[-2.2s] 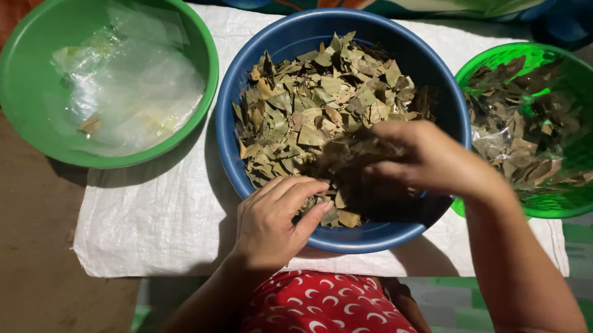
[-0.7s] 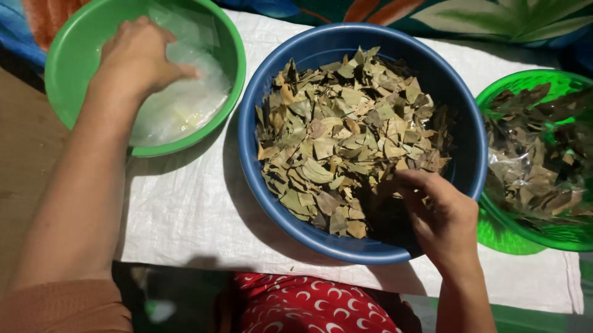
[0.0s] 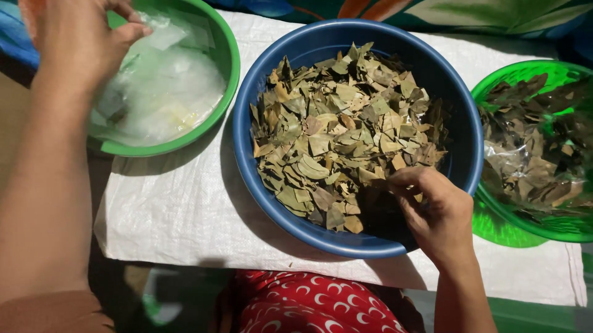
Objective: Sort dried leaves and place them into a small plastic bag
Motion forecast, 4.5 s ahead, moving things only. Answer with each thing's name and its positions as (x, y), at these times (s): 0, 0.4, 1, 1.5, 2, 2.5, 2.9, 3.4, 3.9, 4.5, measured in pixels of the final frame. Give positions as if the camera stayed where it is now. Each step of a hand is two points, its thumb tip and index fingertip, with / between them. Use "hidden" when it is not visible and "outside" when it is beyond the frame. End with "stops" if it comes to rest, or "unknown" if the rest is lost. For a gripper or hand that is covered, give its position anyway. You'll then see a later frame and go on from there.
small clear plastic bag: (154, 39) (143, 49) (273, 115) (350, 175) (334, 141) (353, 178) (345, 162) (339, 157) (346, 157) (340, 166)
brownish dried leaf pieces: (379, 182) (379, 184) (393, 183) (406, 156) (379, 199) (389, 184) (421, 155) (404, 155) (393, 148) (394, 159)
left hand: (151, 26)/(133, 22) (140, 17)/(137, 19) (284, 131)/(286, 103) (359, 184)/(358, 143) (338, 149)/(337, 129) (351, 186)/(364, 160) (346, 164)/(343, 148) (336, 152)/(342, 145) (340, 153)/(341, 137) (345, 174)/(332, 148)
right hand: (397, 190)/(393, 185) (394, 190)/(394, 184) (404, 183)/(410, 157) (419, 158)/(435, 134) (392, 201)/(393, 169) (382, 182)/(380, 180) (436, 151)/(450, 152) (417, 151)/(431, 153) (407, 149)/(424, 152) (413, 149)/(430, 162)

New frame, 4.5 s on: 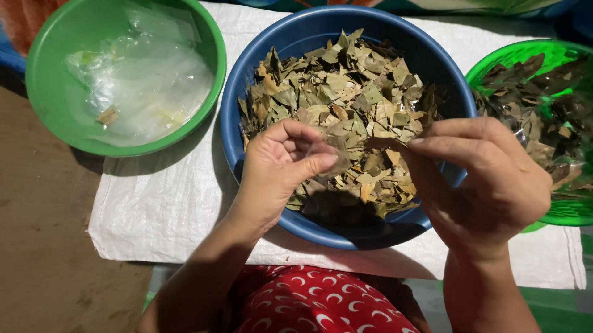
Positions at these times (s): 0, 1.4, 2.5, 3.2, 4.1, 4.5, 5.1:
small clear plastic bag: (330, 155) (334, 173) (340, 171) (342, 172) (350, 165) (331, 158) (328, 160)
brownish dried leaf pieces: (383, 145) (357, 165) (373, 158) (355, 169) (354, 161) (325, 158) (327, 163)
left hand: (335, 164)/(321, 137) (343, 180)/(334, 158) (331, 163)/(336, 157) (333, 162)/(337, 158) (341, 178)/(336, 173) (311, 159)/(307, 145) (322, 170)/(320, 145)
right hand: (401, 134)/(419, 147) (371, 162)/(374, 163) (391, 155)/(404, 152) (365, 161)/(380, 174) (362, 178)/(348, 177) (399, 167)/(393, 149) (389, 157)/(388, 156)

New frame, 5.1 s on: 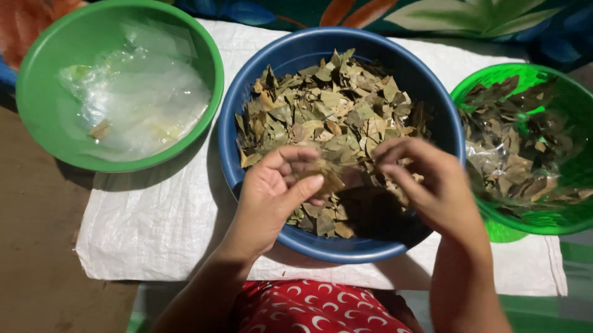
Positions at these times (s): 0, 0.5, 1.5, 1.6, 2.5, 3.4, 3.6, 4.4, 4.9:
small clear plastic bag: (326, 175) (336, 174) (328, 166) (327, 167) (317, 166) (334, 174) (322, 186) (321, 155) (301, 149)
dark olive dried leaf: (378, 166) (369, 163) (373, 144) (372, 146) (399, 157) (339, 167) hidden hidden hidden
left hand: (320, 184)/(318, 160) (320, 180)/(321, 174) (309, 169)/(314, 163) (309, 168)/(315, 166) (305, 165)/(311, 170) (327, 187)/(331, 172) (336, 194)/(338, 186) (304, 168)/(299, 165) (294, 167)/(289, 148)
right hand: (384, 171)/(383, 170) (366, 152)/(384, 144) (387, 141)/(401, 137) (389, 143)/(408, 135) (413, 156)/(430, 156) (353, 167)/(357, 160) (326, 189)/(331, 185) (364, 152)/(350, 142) (316, 179)/(317, 174)

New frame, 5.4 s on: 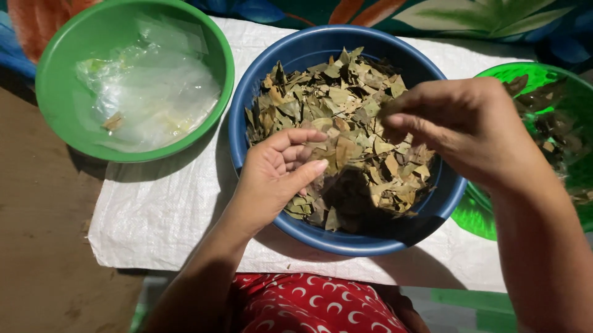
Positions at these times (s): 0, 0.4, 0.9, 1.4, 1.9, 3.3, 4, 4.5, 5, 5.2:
small clear plastic bag: (334, 151) (341, 172) (348, 180) (350, 184) (341, 185) (330, 149) (346, 162) (350, 169) (347, 172) (355, 175)
pale green dried leaf: (386, 120) (370, 152) (373, 158) (360, 162) (333, 174) (319, 138) (335, 151) (340, 157) (334, 160) (340, 167)
dark brown dried leaf: hidden hidden hidden hidden hidden (388, 100) (401, 136) (376, 146) (362, 162) (369, 163)
left hand: (324, 166)/(325, 139) (332, 179)/(339, 153) (338, 187)/(347, 162) (337, 192)/(346, 161) (348, 188)/(341, 118) (319, 154)/(318, 137) (328, 163)/(331, 144) (333, 169)/(335, 154) (334, 170)/(337, 155) (339, 178)/(341, 160)
right hand: (388, 126)/(381, 116) (373, 147)/(373, 141) (385, 147)/(383, 146) (382, 157)/(369, 145) (349, 170)/(348, 163) (382, 119)/(382, 107) (400, 141)/(401, 114) (370, 141)/(396, 124) (379, 166)/(383, 150) (382, 167)/(391, 153)

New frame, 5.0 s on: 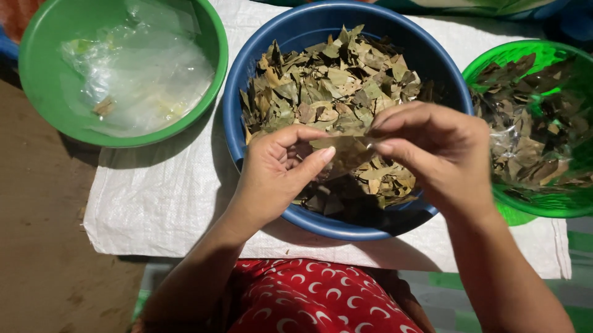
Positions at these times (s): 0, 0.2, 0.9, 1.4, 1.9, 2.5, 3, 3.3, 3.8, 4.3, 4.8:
small clear plastic bag: (345, 154) (352, 157) (348, 152) (349, 164) (457, 99) (502, 73) (497, 85) (503, 83) hidden hidden hidden
broad olive dried leaf pieces: hidden hidden hidden hidden hidden hidden hidden hidden (360, 88) (370, 152) (383, 150)
left hand: (331, 154)/(334, 138) (336, 161)/(339, 143) (333, 156)/(333, 146) (333, 172)/(343, 154) (342, 187)/(339, 151) (331, 191)/(329, 168) (319, 190)/(321, 173) (225, 167)/(214, 148) (102, 95)/(91, 81) (106, 45)/(110, 42) (93, 13)/(93, 30)
right hand: (378, 148)/(382, 131) (381, 150)/(390, 134) (365, 168)/(370, 136) (342, 167)/(349, 163) (504, 97)/(496, 80) (518, 42)/(525, 46) (483, 73)/(494, 64) (362, 87)/(349, 76) (375, 100)/(368, 83) (388, 163)/(380, 150) (396, 153)/(395, 148)

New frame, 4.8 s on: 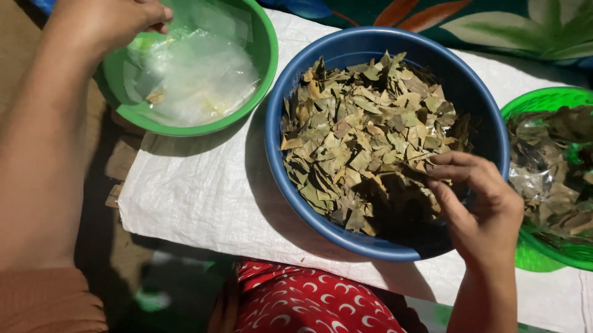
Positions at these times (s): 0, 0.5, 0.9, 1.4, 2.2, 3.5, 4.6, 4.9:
small clear plastic bag: (173, 32) (174, 36) (211, 43) (380, 146) (380, 156) (370, 136) (359, 147) (373, 157)
broad olive dried leaf pieces: (419, 174) (422, 175) (433, 162) (415, 152) (418, 154) (430, 119) (388, 148) (389, 152)
left hand: (167, 13)/(164, 28) (156, 6)/(132, 9) (204, 29)/(195, 34) (362, 151)/(365, 138) (356, 150)/(363, 121) (351, 133)/(354, 129) (349, 144)/(351, 138) (365, 161)/(370, 144)
right hand: (431, 179)/(431, 174) (432, 184)/(436, 178) (442, 171)/(455, 156) (419, 164)/(429, 150) (422, 157)/(432, 147) (436, 125)/(459, 127) (400, 157)/(408, 152) (402, 160)/(404, 135)

